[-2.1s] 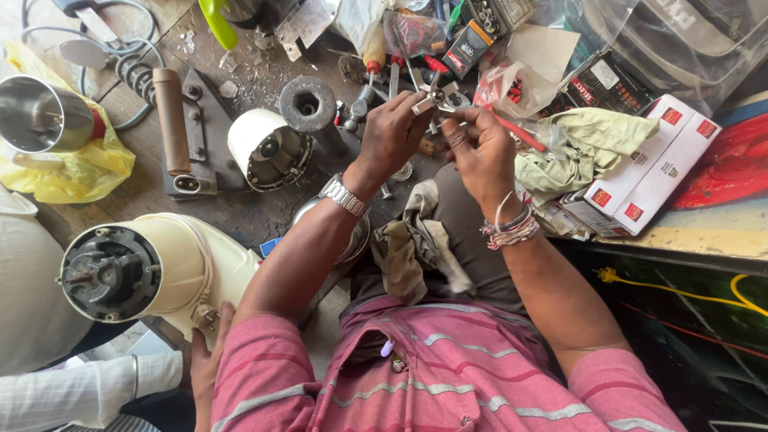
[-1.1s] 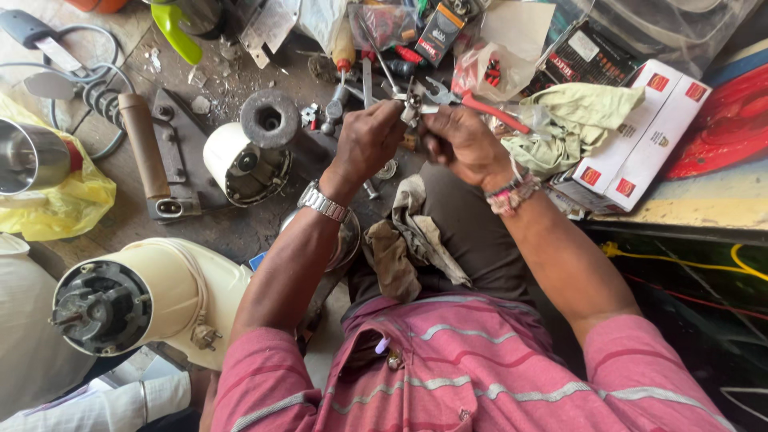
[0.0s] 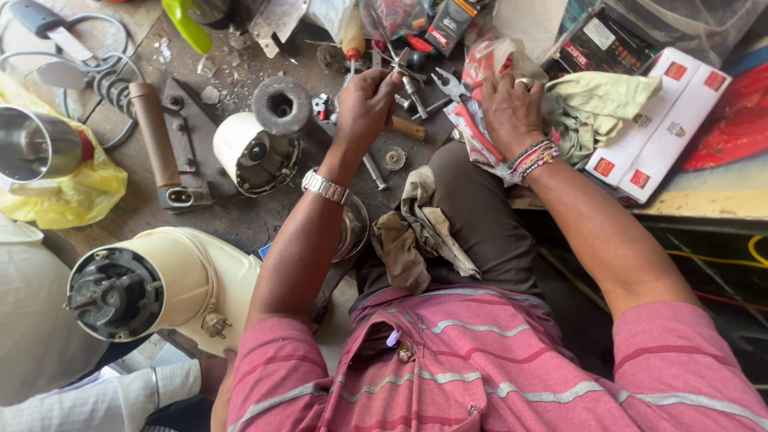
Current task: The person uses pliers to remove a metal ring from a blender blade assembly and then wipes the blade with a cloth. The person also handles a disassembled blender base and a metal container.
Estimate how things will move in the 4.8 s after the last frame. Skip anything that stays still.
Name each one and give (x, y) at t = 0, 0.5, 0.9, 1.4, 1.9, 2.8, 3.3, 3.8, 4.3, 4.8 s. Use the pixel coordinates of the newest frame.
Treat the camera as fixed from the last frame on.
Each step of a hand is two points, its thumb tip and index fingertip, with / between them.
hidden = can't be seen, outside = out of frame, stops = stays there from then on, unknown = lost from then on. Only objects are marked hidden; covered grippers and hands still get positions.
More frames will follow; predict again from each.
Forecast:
metal blender blade assembly: (397, 66) (396, 78) (387, 77) (390, 81) (398, 63) (412, 69) (417, 72) (406, 78) (424, 63) (406, 62)
red-handled pliers: (470, 106) (519, 75) (467, 112) (470, 117) (472, 114) (467, 108) (466, 110) (458, 117) (467, 101) (476, 102)
left hand: (398, 76)/(401, 90) (395, 82)/(390, 103) (391, 73)/(388, 99) (395, 82)/(388, 110) (400, 76)/(399, 90) (412, 77)/(406, 88) (417, 78)/(407, 98) (409, 73)/(400, 93) (422, 78)/(407, 82) (407, 68)/(396, 79)
right hand: (486, 96)/(491, 78) (540, 91)/(529, 112) (471, 150)/(479, 126) (470, 126)/(468, 102) (475, 159)/(480, 121) (463, 151)/(473, 115) (470, 139)/(470, 123) (468, 155)/(455, 130) (471, 149)/(457, 134) (482, 137)/(483, 106)

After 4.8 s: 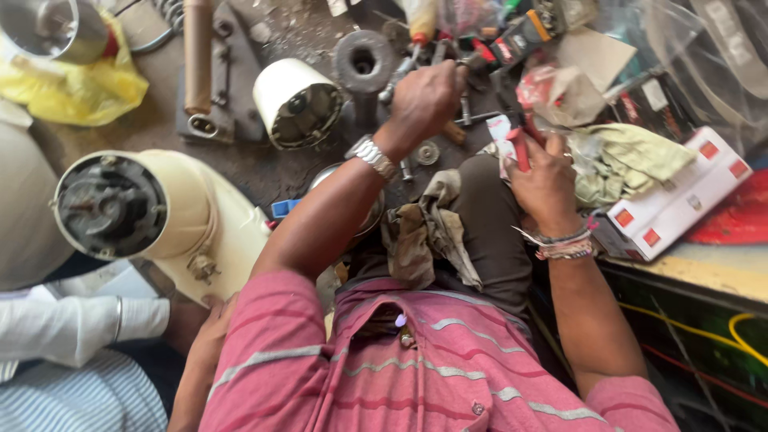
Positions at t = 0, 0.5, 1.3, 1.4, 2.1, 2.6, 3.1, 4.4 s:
metal blender blade assembly: (463, 67) (460, 70) (451, 55) (452, 57) (460, 55) (467, 57) (467, 63) (425, 35)
red-handled pliers: (518, 126) (512, 109) (518, 130) (498, 133) (498, 126) (526, 136) (519, 140) (485, 155)
left hand: (463, 73)/(448, 80) (458, 86)/(442, 93) (447, 57)/(435, 80) (450, 55)/(434, 82) (460, 60)/(462, 84) (451, 63)/(463, 66) (453, 72)/(468, 59) (424, 36)/(427, 38)
right hand: (510, 161)/(521, 132) (512, 136)/(512, 125) (508, 168)/(510, 132) (493, 176)/(498, 141) (498, 166)/(501, 139) (511, 183)/(515, 149) (501, 182)/(515, 148) (489, 189)/(481, 181)

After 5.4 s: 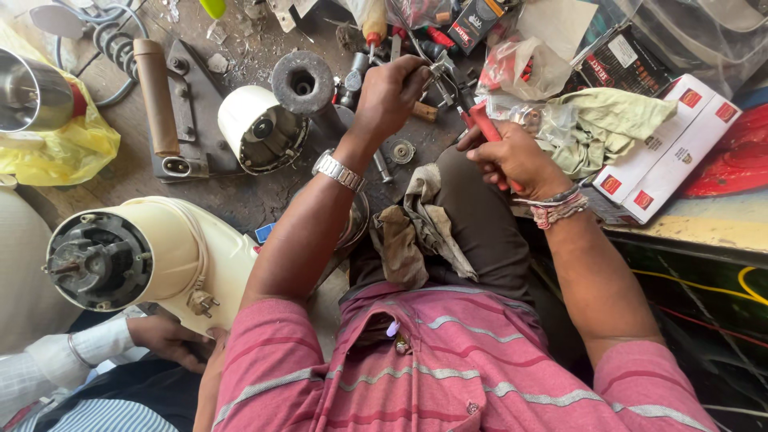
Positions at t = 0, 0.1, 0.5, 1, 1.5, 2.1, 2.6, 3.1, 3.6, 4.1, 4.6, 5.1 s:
metal blender blade assembly: (436, 71) (439, 67) (441, 71) (417, 67) (415, 70) (422, 63) (421, 51) (431, 54) (438, 66) (438, 66) (424, 52) (427, 63)
red-handled pliers: (475, 113) (477, 110) (481, 114) (485, 109) (502, 106) (511, 107) (468, 130) (465, 118) (469, 127) (471, 130) (469, 109) (464, 108)
left hand: (425, 73)/(423, 70) (434, 74)/(433, 65) (436, 81)/(434, 88) (417, 80)/(402, 91) (423, 85)/(408, 93) (416, 55)/(413, 80) (405, 50)/(411, 66) (426, 59)/(432, 55) (430, 81)/(428, 60) (427, 84)/(427, 63) (421, 63)/(413, 85) (430, 73)/(415, 83)
right hand: (474, 156)/(467, 149) (473, 153)/(466, 147) (482, 163)/(470, 151) (486, 143)/(496, 123) (492, 122)/(499, 92) (496, 151)/(495, 123) (452, 169)/(452, 143) (447, 150)/(453, 147) (459, 171)/(451, 159) (464, 179)/(452, 161) (462, 152)/(470, 117) (457, 140)/(475, 129)

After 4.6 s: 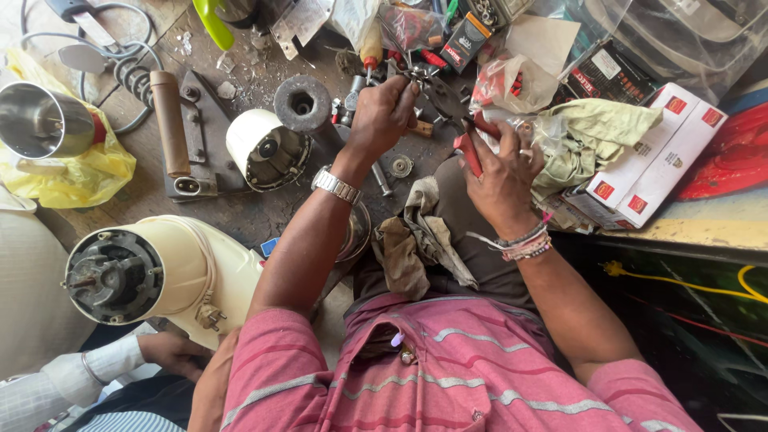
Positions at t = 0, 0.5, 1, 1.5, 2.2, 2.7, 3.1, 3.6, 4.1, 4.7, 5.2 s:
metal blender blade assembly: (420, 74) (423, 84) (430, 84) (425, 91) (429, 88) (418, 80) (413, 76) (421, 85) (420, 94) (418, 82) (425, 91)
red-handled pliers: (466, 126) (461, 125) (464, 123) (459, 126) (458, 137) (460, 125) (448, 145) (450, 146) (444, 157) (462, 158) (469, 143)
left hand: (417, 84)/(410, 105) (426, 94)/(412, 103) (422, 104)/(412, 97) (429, 102)/(409, 116) (424, 90)/(412, 98) (413, 82)/(401, 95) (400, 65)/(400, 99) (419, 81)/(400, 104) (419, 94)/(397, 114) (413, 88)/(398, 94) (416, 100)/(409, 97)
right hand: (461, 167)/(467, 133) (456, 156)/(473, 145) (451, 155)/(480, 121) (458, 162)/(481, 116) (454, 182)/(455, 137) (469, 157)/(475, 110) (445, 184)/(444, 161) (457, 177)/(462, 127) (461, 191)/(459, 140) (457, 194)/(459, 182) (461, 178)/(477, 164)

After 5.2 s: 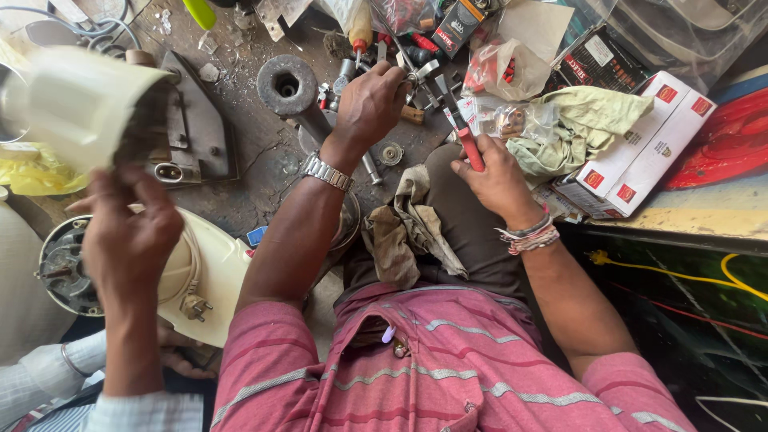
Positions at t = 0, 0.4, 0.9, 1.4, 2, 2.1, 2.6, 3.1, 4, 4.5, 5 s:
metal blender blade assembly: (418, 76) (414, 79) (426, 86) (444, 92) (383, 103) (385, 108) (394, 109) (393, 110) (398, 119) (403, 110) (402, 107)
red-handled pliers: (462, 130) (451, 135) (452, 141) (438, 160) (395, 161) (396, 162) (400, 158) (400, 159) (400, 166) (403, 164) (404, 160)
steel rod punch: hidden hidden hidden (382, 82) (382, 82) (381, 79) (432, 82) (414, 61) (398, 145) (405, 110) (423, 70)
left hand: (408, 85)/(401, 81) (410, 97)/(398, 100) (413, 74)/(404, 55) (446, 225)/(420, 166) (412, 203)/(399, 189) (412, 206)/(401, 194) (413, 194)/(410, 195) (412, 198)/(410, 199) stops
right hand: (453, 166)/(470, 152) (443, 164)/(466, 144) (440, 164)/(443, 163) (410, 195)/(410, 179) (392, 94)/(391, 79) (401, 92)/(401, 84) (439, 109)/(449, 117) (426, 83)/(427, 72) (424, 155)/(420, 144) (421, 123)/(425, 117) (436, 91)/(435, 105)

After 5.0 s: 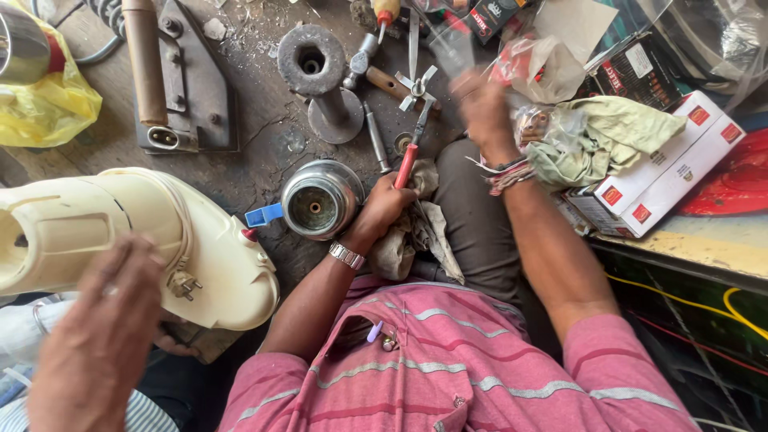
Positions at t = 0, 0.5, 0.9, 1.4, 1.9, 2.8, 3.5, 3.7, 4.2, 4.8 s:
metal blender blade assembly: (418, 89) (409, 97) (402, 98) (454, 49) (441, 30) (425, 39) (427, 40) (427, 38) (440, 30) (427, 30)
red-handled pliers: (413, 145) (409, 147) (405, 146) (449, 120) (474, 97) (473, 121) (458, 115) (459, 114) (464, 110) (506, 93)
steel rod punch: (454, 54) (476, 42) (437, 91) (439, 78) stops
left hand: (416, 191)/(414, 187) (414, 191)/(413, 186) (414, 190)/(412, 187) (448, 205)/(428, 147) (440, 40)/(424, 34) (409, 38)/(417, 28) (406, 37)/(416, 31) (410, 37)/(418, 32) (433, 44)/(434, 43) (423, 48)/(405, 57)
right hand: (459, 77)/(454, 91) (477, 65)/(470, 77) (442, 95)/(450, 76) (431, 150)/(425, 138) (464, 131)/(492, 96) (470, 181)/(470, 155) (452, 171)/(455, 147) (448, 166)/(456, 151) (461, 162)/(465, 147) (495, 134)/(526, 97)

